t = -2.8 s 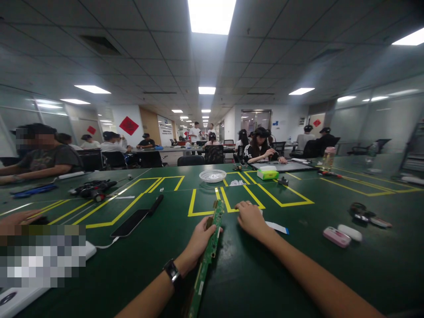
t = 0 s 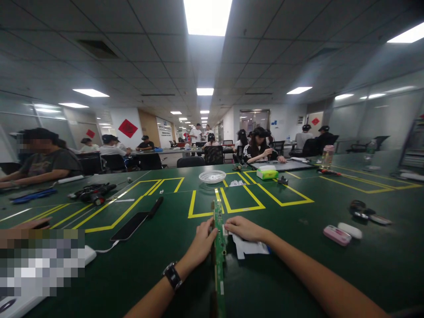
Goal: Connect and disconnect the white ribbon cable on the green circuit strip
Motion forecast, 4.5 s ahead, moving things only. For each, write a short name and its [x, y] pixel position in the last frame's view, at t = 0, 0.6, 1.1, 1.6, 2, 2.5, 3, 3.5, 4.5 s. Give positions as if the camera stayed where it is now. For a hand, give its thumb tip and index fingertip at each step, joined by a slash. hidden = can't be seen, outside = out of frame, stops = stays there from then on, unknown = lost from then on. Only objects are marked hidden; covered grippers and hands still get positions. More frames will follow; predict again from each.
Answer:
long green circuit strip: [219, 250] [253, 243] [255, 243] [249, 252] [245, 253] [227, 256] [219, 252] [217, 251] [210, 254]
white ribbon cable: [248, 247] [288, 225] [273, 220] [273, 220] [273, 220] [273, 220] [273, 220] [262, 226] [236, 257]
left hand: [217, 228]/[216, 218] [219, 238]/[219, 224] [224, 243]/[225, 228] [223, 240]/[224, 226] [222, 238]/[223, 225] [218, 224]/[215, 219] [218, 228]/[217, 218] [215, 226]/[215, 219] [212, 223]/[213, 217]
right hand: [224, 226]/[230, 234] [250, 210]/[251, 208] [243, 215]/[240, 208] [240, 218]/[239, 213] [238, 218]/[238, 218] [221, 230]/[220, 231] [247, 214]/[242, 206] [251, 213]/[254, 208] [217, 229]/[224, 240]

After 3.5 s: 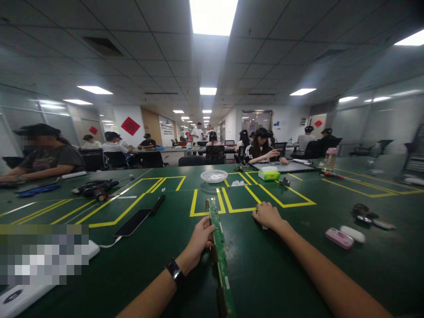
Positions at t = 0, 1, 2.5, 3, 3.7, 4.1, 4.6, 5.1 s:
long green circuit strip: [220, 250] [212, 253] [214, 251] [216, 252] [214, 252] [212, 259] [216, 261] [214, 263]
white ribbon cable: [265, 226] [241, 256] [243, 255] [243, 255] [248, 252] [246, 247] [244, 249] [239, 249]
left hand: [217, 225]/[217, 218] [215, 222]/[215, 216] [216, 220]/[215, 215] [217, 223]/[217, 217] [215, 222]/[215, 215] [210, 229]/[209, 216] [215, 236]/[217, 225] [215, 236]/[218, 224]
right hand: [253, 214]/[256, 209] [220, 228]/[226, 239] [220, 228]/[226, 239] [220, 227]/[225, 239] [223, 228]/[228, 235] [226, 232]/[227, 224] [226, 236]/[226, 231] [224, 237]/[223, 232]

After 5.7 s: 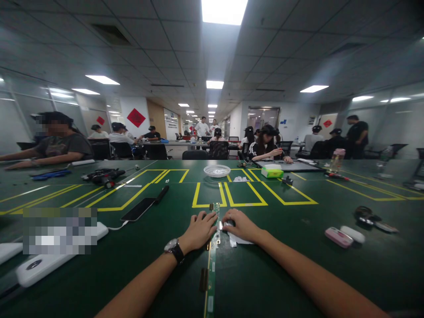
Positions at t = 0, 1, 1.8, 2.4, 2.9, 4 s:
long green circuit strip: [213, 252] [235, 204] [238, 204] [224, 240] [223, 250] [222, 251]
white ribbon cable: [240, 239] [263, 218] [261, 218] [261, 218] hidden [257, 222]
left hand: [217, 227]/[220, 216] [212, 214]/[214, 207] [214, 217]/[217, 209] [217, 226]/[223, 218] [219, 230]/[217, 218] [220, 231]/[221, 219]
right hand: [224, 229]/[223, 225] [258, 203]/[255, 200] [252, 206]/[250, 202] [233, 220]/[225, 222] [249, 207]/[250, 208] [229, 219]/[226, 218]

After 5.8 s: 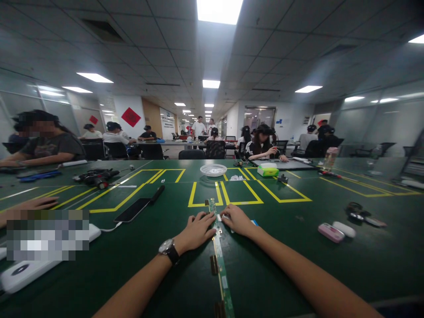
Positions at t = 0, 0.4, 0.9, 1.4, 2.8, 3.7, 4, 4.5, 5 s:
long green circuit strip: [218, 250] [218, 250] [217, 251] [218, 251] [217, 248] [232, 208] [235, 206] stops
white ribbon cable: [253, 223] [255, 222] [257, 223] [256, 224] hidden [258, 212] [258, 212] [268, 217] [268, 217]
left hand: [217, 230]/[219, 217] [217, 229]/[220, 216] [216, 230]/[221, 216] [217, 229]/[220, 215] [213, 217]/[214, 208] [214, 220]/[215, 212] [216, 223]/[218, 215] stops
right hand: [223, 218]/[220, 217] [223, 218]/[220, 217] [223, 219]/[219, 217] [222, 219]/[219, 216] [227, 219]/[215, 217] [256, 203]/[253, 201] [255, 204]/[249, 201] [249, 204]/[247, 200] [249, 204]/[245, 199]

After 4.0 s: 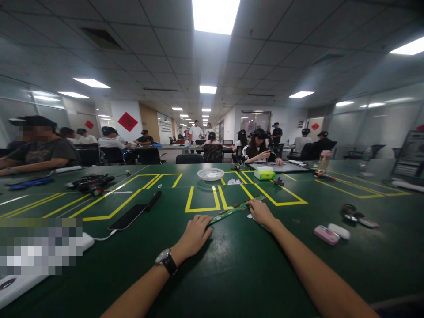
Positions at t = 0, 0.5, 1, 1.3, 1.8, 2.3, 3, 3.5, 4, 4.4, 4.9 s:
long green circuit strip: [232, 210] [233, 210] [233, 210] [230, 213] [227, 251] [226, 253] [214, 255] [214, 257] [214, 258] [214, 257] [214, 254]
white ribbon cable: [251, 216] [259, 222] [259, 222] [259, 222] [259, 222] [244, 227] [233, 231] [229, 234] stops
left hand: [213, 228]/[215, 220] [214, 230]/[216, 221] [213, 229]/[216, 219] [211, 224]/[213, 216] [215, 232]/[215, 219] [218, 235]/[214, 222] [213, 238]/[212, 225] stops
right hand: [251, 207]/[246, 204] [246, 208]/[243, 204] [245, 208]/[242, 203] [244, 208]/[239, 208] [216, 235]/[207, 227] [239, 206]/[237, 204] [227, 219]/[225, 217] [220, 222]/[218, 221] stops

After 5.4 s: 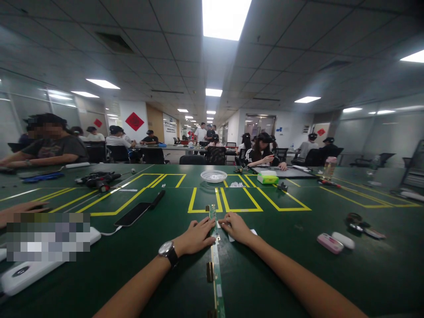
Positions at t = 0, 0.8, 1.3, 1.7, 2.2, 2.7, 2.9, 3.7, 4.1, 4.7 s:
long green circuit strip: [215, 255] [215, 256] [215, 256] [218, 247] [232, 213] [233, 213] [232, 213] [215, 254] [216, 260] [212, 261]
white ribbon cable: [233, 238] [232, 238] [231, 235] [245, 230] [259, 225] [260, 224] [260, 224] [260, 224] [260, 224] [234, 233]
left hand: [216, 239]/[219, 222] [217, 237]/[219, 222] [214, 233]/[217, 220] [211, 227]/[213, 216] [211, 229]/[214, 219] [214, 231]/[217, 220] [213, 228]/[216, 219] [210, 225]/[214, 218] [215, 240]/[215, 220] [213, 239]/[213, 222]
right hand: [222, 225]/[218, 222] [223, 224]/[218, 223] [225, 221]/[220, 220] [229, 219]/[225, 218] [256, 209]/[254, 208] [253, 209]/[252, 205] [253, 209]/[252, 206] [220, 229]/[218, 225] [225, 221]/[221, 221] [230, 223]/[228, 223]

